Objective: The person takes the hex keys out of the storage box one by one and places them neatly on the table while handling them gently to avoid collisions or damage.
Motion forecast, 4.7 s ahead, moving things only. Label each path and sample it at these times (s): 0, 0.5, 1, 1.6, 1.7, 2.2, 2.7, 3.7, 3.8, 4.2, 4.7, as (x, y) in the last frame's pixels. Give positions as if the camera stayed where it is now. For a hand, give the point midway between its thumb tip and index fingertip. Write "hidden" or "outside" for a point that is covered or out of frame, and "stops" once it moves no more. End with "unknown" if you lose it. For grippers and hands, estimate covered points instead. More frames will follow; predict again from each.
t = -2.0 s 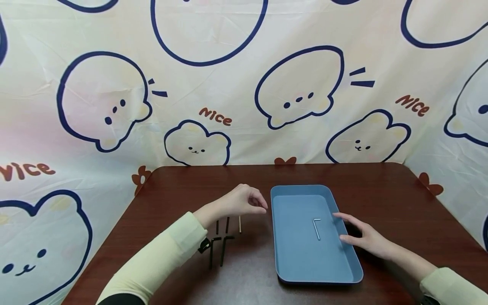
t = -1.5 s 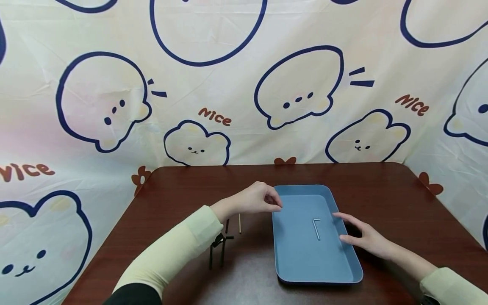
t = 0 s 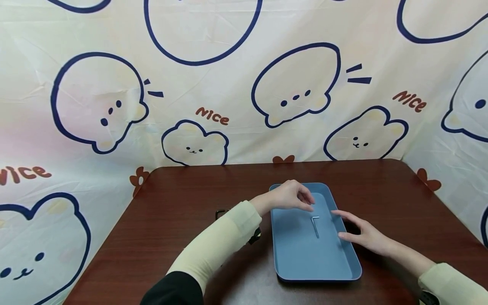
silver hex key: (315, 226) (315, 226) (315, 226) (313, 227) (311, 226) (308, 226) (305, 221) (306, 218) stops
left hand: (308, 208) (314, 211) (312, 216) (311, 220) (310, 220) (309, 222) (309, 222) (310, 218) (311, 217) stops

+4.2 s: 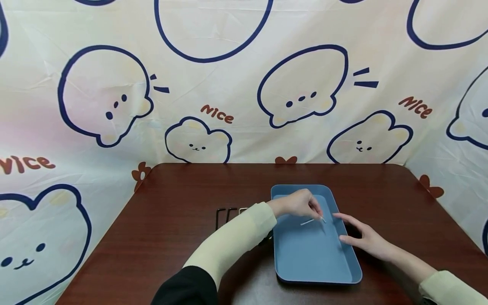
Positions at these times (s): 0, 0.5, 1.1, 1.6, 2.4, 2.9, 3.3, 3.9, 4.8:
silver hex key: (311, 220) (310, 218) (309, 214) (303, 210) (275, 205) (260, 210) (253, 218) (246, 233) (242, 245)
left hand: (316, 219) (315, 216) (314, 210) (308, 204) (278, 197) (260, 202) (250, 209) (244, 223) (239, 235)

